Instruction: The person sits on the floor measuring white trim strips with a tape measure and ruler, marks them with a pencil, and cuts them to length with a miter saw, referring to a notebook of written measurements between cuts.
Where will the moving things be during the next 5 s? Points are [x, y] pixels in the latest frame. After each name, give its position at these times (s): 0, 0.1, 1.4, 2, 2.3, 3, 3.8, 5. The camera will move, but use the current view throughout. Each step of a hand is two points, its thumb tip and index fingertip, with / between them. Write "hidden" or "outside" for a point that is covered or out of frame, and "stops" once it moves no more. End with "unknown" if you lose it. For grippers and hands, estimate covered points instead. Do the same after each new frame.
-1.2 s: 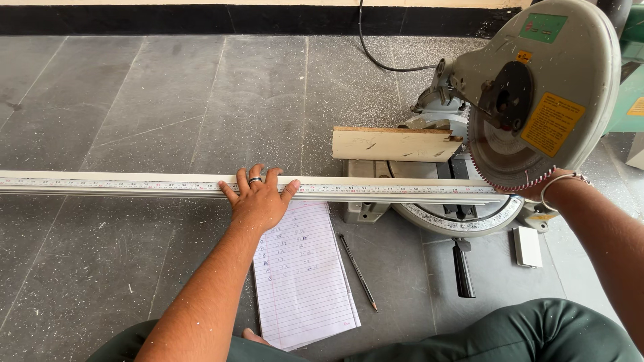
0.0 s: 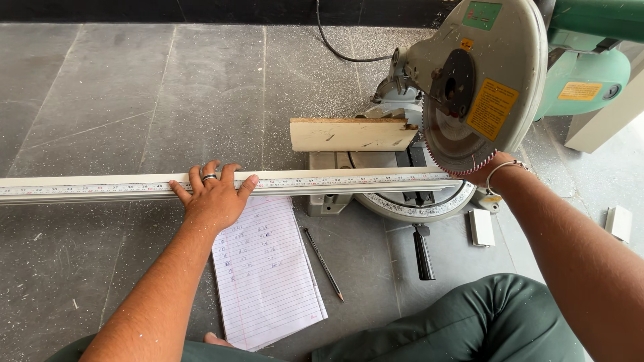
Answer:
white measuring tape: [262, 183] [261, 183] [259, 182] [258, 184] [261, 185] [290, 186] [271, 183] [266, 181]
right hand: [429, 170]/[443, 157] [426, 169]/[435, 148] [435, 168]/[453, 165] [428, 166]/[440, 154] [429, 166]/[444, 151] [458, 171]/[464, 167] [453, 173]/[466, 159] [429, 179]/[428, 175]

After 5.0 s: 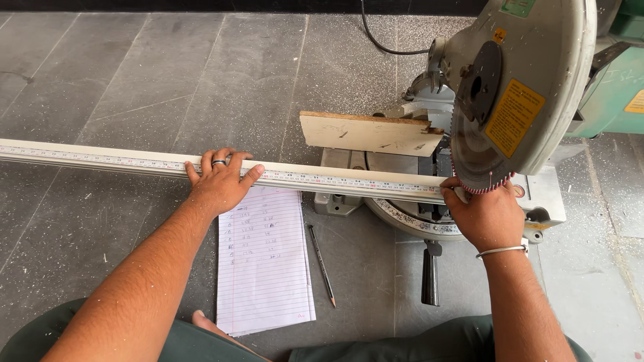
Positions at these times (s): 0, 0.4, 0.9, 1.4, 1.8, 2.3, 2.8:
white measuring tape: [264, 174] [249, 171] [236, 169] stops
left hand: [267, 163]/[255, 153] [244, 167]/[227, 139] [214, 243]/[216, 210] [211, 254]/[225, 235] [214, 258]/[226, 243] [215, 241]/[223, 233] [224, 253]/[237, 249]

